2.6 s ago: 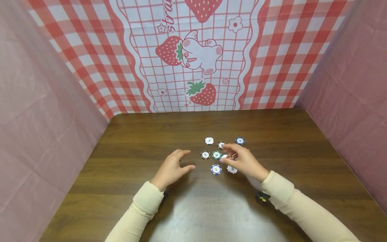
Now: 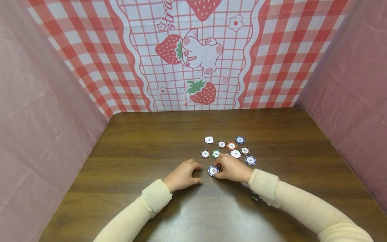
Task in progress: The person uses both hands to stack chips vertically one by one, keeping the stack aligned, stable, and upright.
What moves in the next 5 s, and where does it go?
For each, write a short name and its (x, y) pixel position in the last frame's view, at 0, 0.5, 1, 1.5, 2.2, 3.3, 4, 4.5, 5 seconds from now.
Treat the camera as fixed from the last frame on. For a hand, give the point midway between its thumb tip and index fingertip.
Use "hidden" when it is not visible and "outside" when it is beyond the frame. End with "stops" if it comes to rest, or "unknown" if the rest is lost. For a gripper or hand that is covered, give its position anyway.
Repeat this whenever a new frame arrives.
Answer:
blue-rimmed poker chip: (213, 171) (208, 171) (203, 172) stops
right hand: (218, 172) (213, 172) (210, 174) (209, 174) (214, 162) (236, 157) (235, 163) (234, 166) (235, 168)

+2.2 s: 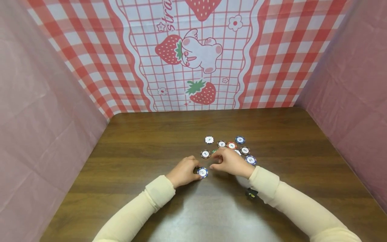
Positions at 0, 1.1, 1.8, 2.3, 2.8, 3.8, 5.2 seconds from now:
white poker chip with dark red edge: (233, 167) (233, 167) (231, 168) (231, 167) (231, 167) (228, 161) (205, 167)
right hand: (214, 162) (236, 157) (235, 163) (234, 166) (235, 168) (233, 162) (210, 169)

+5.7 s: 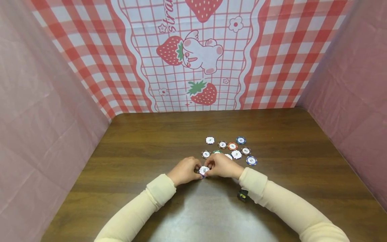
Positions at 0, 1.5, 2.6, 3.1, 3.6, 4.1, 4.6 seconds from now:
right hand: (209, 172) (210, 163) (252, 152) (257, 156) (255, 158) stops

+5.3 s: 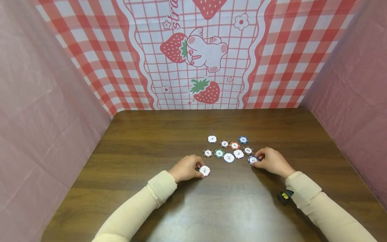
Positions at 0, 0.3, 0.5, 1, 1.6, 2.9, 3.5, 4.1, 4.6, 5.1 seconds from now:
purple-rimmed poker chip: (253, 160) (251, 157) (248, 155) (234, 153) (214, 157) (206, 168) stops
right hand: (257, 161) (255, 158) (252, 156) (238, 153) (218, 158) (211, 169) (209, 171) (209, 170) (215, 158) (232, 148)

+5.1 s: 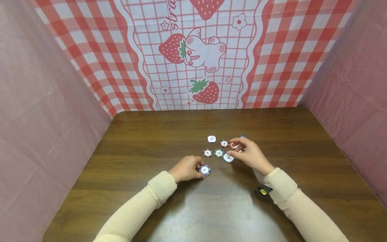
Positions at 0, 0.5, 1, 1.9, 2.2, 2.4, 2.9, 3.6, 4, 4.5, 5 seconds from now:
black-rimmed poker chip: (247, 150) (247, 150) (247, 150) (247, 151) (247, 150) (247, 150) (247, 151) (247, 149) (244, 147) (234, 147) (221, 151)
right hand: (232, 148) (248, 144) (253, 146) (251, 149) (251, 150) (251, 151) (251, 151) (252, 149) (249, 147) (239, 148) (226, 152)

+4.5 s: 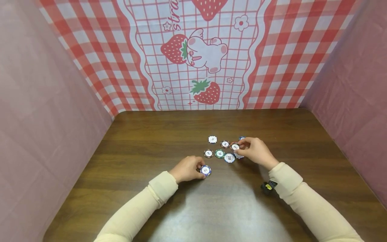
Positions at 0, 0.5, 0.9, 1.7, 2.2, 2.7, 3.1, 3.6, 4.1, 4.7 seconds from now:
black-rimmed poker chip: (235, 147) (222, 152) (213, 156) (206, 167) stops
right hand: (240, 148) (227, 152) (217, 157) (210, 168) (210, 170) (211, 171) (211, 171) (211, 168) (218, 153) (236, 145)

